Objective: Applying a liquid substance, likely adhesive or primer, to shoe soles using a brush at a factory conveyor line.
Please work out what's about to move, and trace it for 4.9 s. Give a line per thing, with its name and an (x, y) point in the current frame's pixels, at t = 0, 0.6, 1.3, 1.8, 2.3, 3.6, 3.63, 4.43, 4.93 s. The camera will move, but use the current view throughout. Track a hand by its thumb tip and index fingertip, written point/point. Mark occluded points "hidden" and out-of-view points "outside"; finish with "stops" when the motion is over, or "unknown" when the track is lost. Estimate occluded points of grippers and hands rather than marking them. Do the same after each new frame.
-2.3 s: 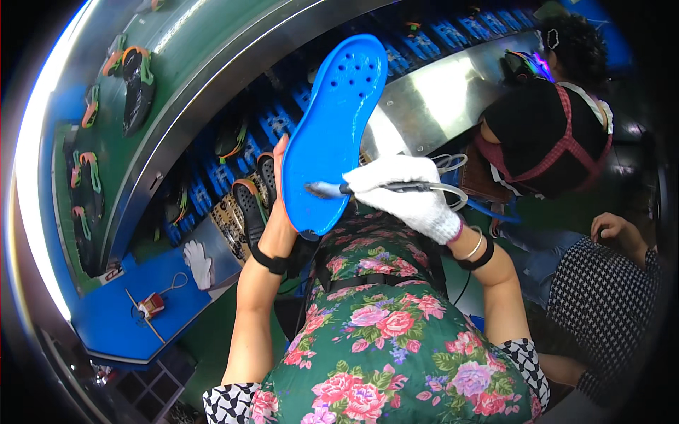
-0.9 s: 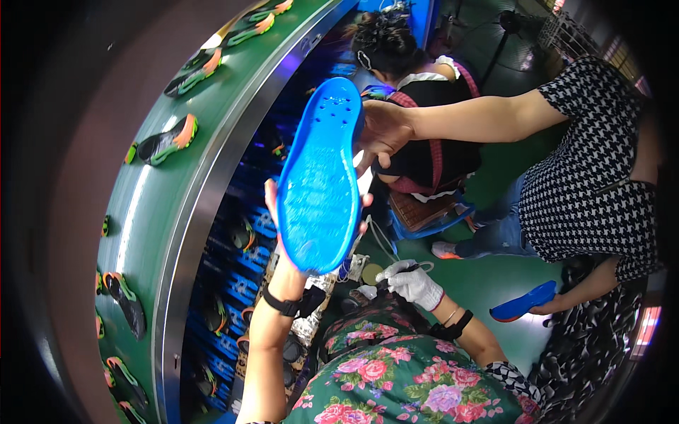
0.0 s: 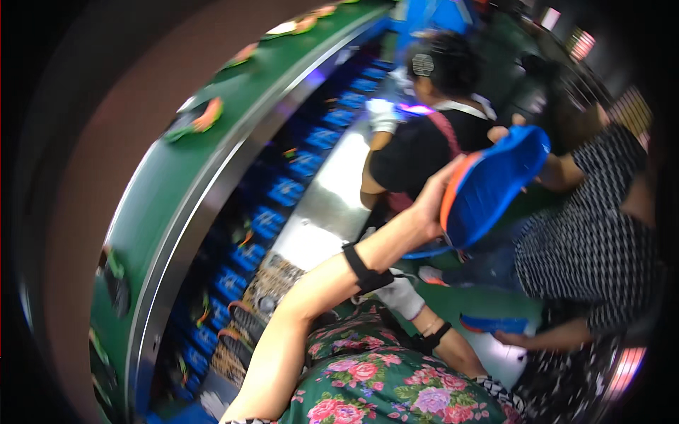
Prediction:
glue brush with feed tube: (385, 283) (384, 279) (358, 272) (292, 273) (277, 285) (269, 305) (268, 302) (283, 297) (287, 309)
black sole with orange and green trim: (193, 120) (206, 117) (189, 232) (275, 285) (284, 297) (272, 291) (271, 292) (257, 289) (245, 284)
left hand: (448, 153)/(484, 165) (249, 108)/(222, 95) (194, 263)/(172, 249) (278, 299)/(291, 280) (242, 305)/(268, 276) (244, 311)/(276, 280) (244, 311)/(276, 280) (231, 299)/(280, 281) (216, 304)/(268, 275)
right hand: (374, 286)/(366, 280) (385, 277)/(382, 270) (366, 268)/(360, 262) (306, 281)/(300, 278) (286, 295)/(279, 289) (287, 316)/(266, 308) (288, 312)/(268, 303) (294, 312)/(278, 308) (300, 318)/(286, 310)

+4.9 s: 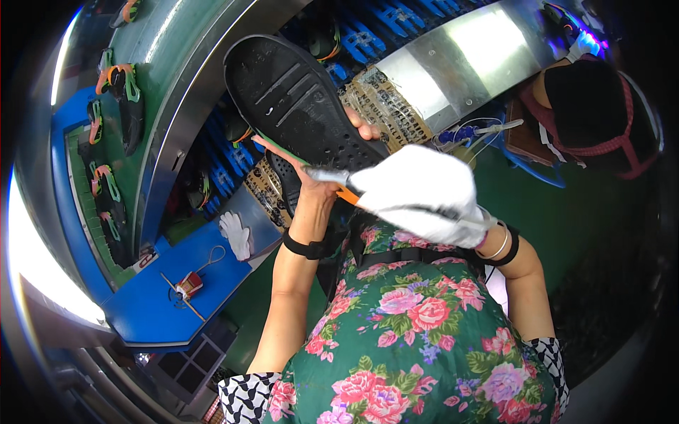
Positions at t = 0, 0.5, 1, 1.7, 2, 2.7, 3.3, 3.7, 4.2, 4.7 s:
glue brush with feed tube: (366, 187) (378, 181) (384, 186) (394, 185) (395, 190) (382, 203) (406, 183) (400, 187) (391, 198) (392, 228)
black sole with orange and green trim: (302, 117) (295, 112) (289, 111) (278, 114) (280, 113) (291, 111) (287, 111) (302, 105) (344, 106) (379, 126)
left hand: (250, 144)/(346, 112) (231, 154)/(324, 95) (226, 159)/(318, 96) (224, 168)/(325, 105) (228, 167)/(326, 105) (233, 161)/(335, 99) (254, 153)/(333, 98) (238, 143)/(349, 109) (256, 107)/(373, 87) (329, 91)/(400, 117)
right hand: (381, 206)/(367, 191) (386, 202)/(376, 192) (393, 205)/(386, 195) (399, 203)/(393, 191) (402, 209)/(394, 201) (395, 225)/(382, 218) (412, 202)/(409, 194) (407, 207)/(400, 200) (396, 219)/(381, 214) (405, 242)/(390, 241)

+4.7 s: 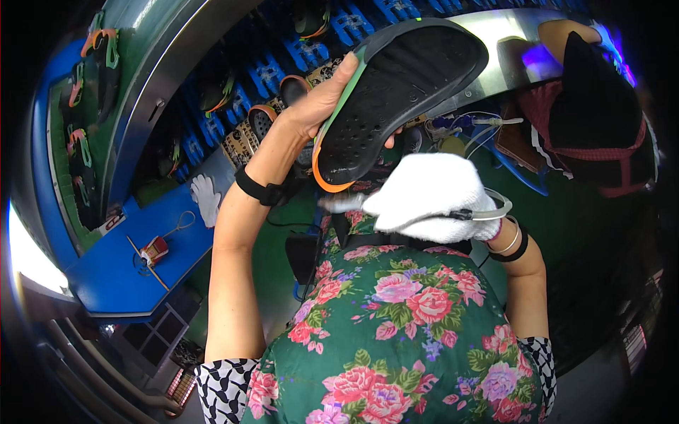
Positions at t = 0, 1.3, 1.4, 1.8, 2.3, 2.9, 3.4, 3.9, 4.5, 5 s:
glue brush with feed tube: (384, 206) (433, 144) (432, 141) (416, 113) (368, 99) (374, 115) (395, 116) (373, 162) (390, 155) (386, 193)
black sole with orange and green trim: (382, 95) (366, 108) (367, 93) (355, 83) (359, 79) (343, 73) (318, 66) (303, 58) (305, 54) (337, 58)
left hand: (335, 49)/(405, 91) (328, 101)/(365, 97) (311, 94)/(360, 85) (301, 84)/(397, 69) (330, 95)/(391, 88) (310, 89)/(384, 81) (285, 72)/(373, 45) (261, 75)/(362, 38) (257, 68)/(362, 32) (274, 57)/(381, 43)
right hand: (396, 223)/(382, 220) (419, 156)/(413, 138) (424, 155)/(421, 137) (415, 143)/(410, 128) (388, 143)/(369, 100) (385, 144)/(373, 120) (395, 161)/(384, 136) (380, 184)/(373, 171) (395, 174)/(396, 168) (394, 203)/(387, 190)

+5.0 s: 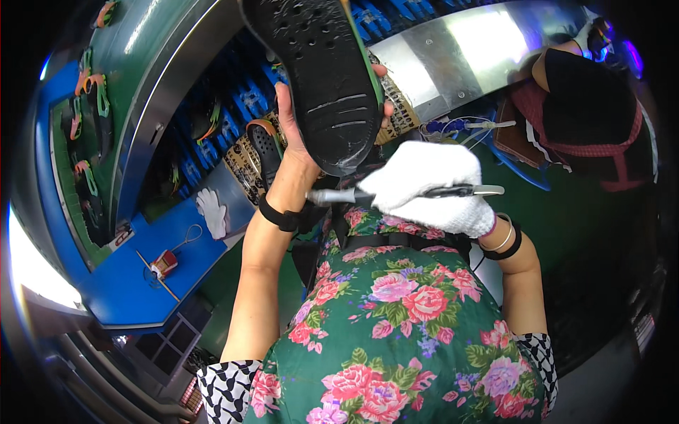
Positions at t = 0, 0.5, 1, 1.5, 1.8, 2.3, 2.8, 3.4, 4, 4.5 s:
glue brush with feed tube: (377, 195) (375, 186) (378, 183) (372, 178) (417, 106) (377, 171) (366, 154) (406, 138) (411, 142) (428, 126)
black sole with orange and green trim: (324, 74) (375, 73) (400, 87) (364, 72) (364, 86) (343, 69) (361, 52) (141, 14) hidden hidden
left hand: (266, 78)/(363, 55) (305, 77)/(367, 71) (335, 85)/(374, 91) (312, 68)/(371, 67) (315, 84)/(374, 84) (289, 70)/(357, 65) (289, 59)/(341, 56) (98, 72)/outside outside unknown
right hand: (385, 204)/(377, 192) (393, 209)/(372, 201) (389, 205)/(369, 200) (380, 183)/(375, 171) (415, 112)/(410, 101) (383, 184)/(369, 173) (376, 174)/(369, 170) (419, 143)/(412, 129) (419, 144)/(415, 132) (438, 130)/(437, 120)

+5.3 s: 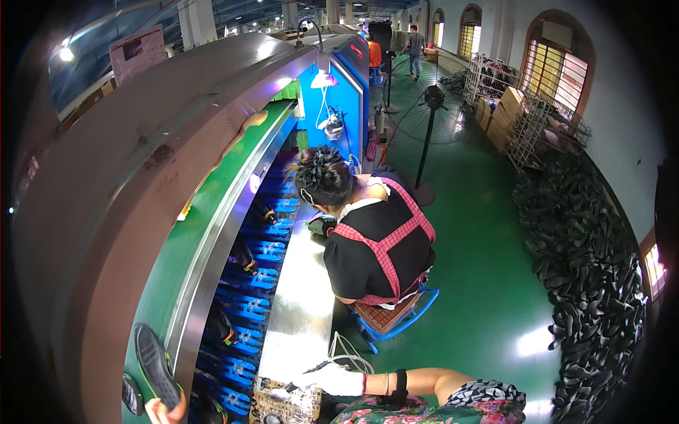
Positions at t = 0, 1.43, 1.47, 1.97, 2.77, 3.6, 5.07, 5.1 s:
glue brush with feed tube: (308, 376) (261, 414) (258, 414) (256, 423) outside outside outside outside
black sole with orange and green trim: (158, 371) outside outside (271, 419) (257, 419) (247, 423) outside outside
left hand: (178, 400)/(156, 384) outside/(246, 413) outside/(244, 415) outside/(260, 410) outside/(260, 408) outside/(275, 414) outside/(247, 414) outside/(247, 415)
right hand: (300, 384)/(293, 380) (279, 420)/(263, 415) (277, 420)/(261, 416) outside outside outside outside outside

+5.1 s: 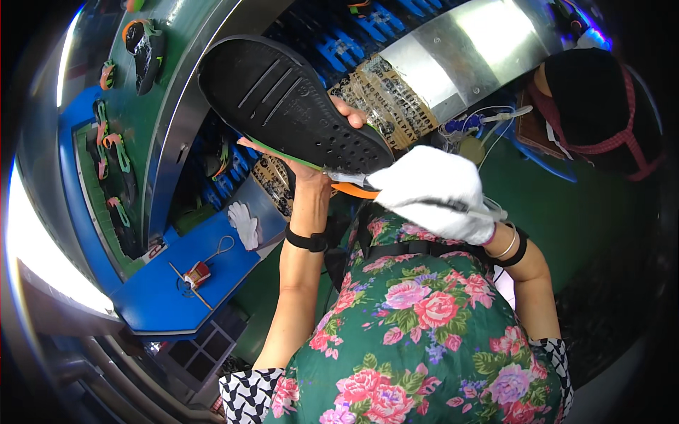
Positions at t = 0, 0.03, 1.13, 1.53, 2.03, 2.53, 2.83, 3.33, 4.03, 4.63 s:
glue brush with feed tube: (384, 187) (387, 187) (396, 186) (404, 181) (402, 186) (412, 180) (415, 174) (412, 176) (403, 183) (411, 180)
black sole with orange and green trim: (294, 114) (293, 114) (286, 109) (288, 107) (297, 102) (298, 99) (294, 94) (303, 81) (311, 83) (310, 78)
left hand: (234, 154)/(330, 105) (234, 154)/(330, 105) (231, 149)/(330, 103) (228, 158)/(332, 98) (233, 147)/(340, 91) (233, 143)/(336, 85) (227, 142)/(338, 81) (220, 132)/(348, 79) (220, 120)/(339, 64) (216, 113)/(343, 50)
right hand: (392, 204)/(390, 198) (395, 201)/(393, 195) (405, 202)/(399, 192) (411, 200)/(404, 191) (413, 213)/(403, 202) (420, 200)/(414, 189) (422, 190)/(417, 179) (421, 195)/(415, 183) (415, 208)/(400, 205) (421, 205)/(408, 201)

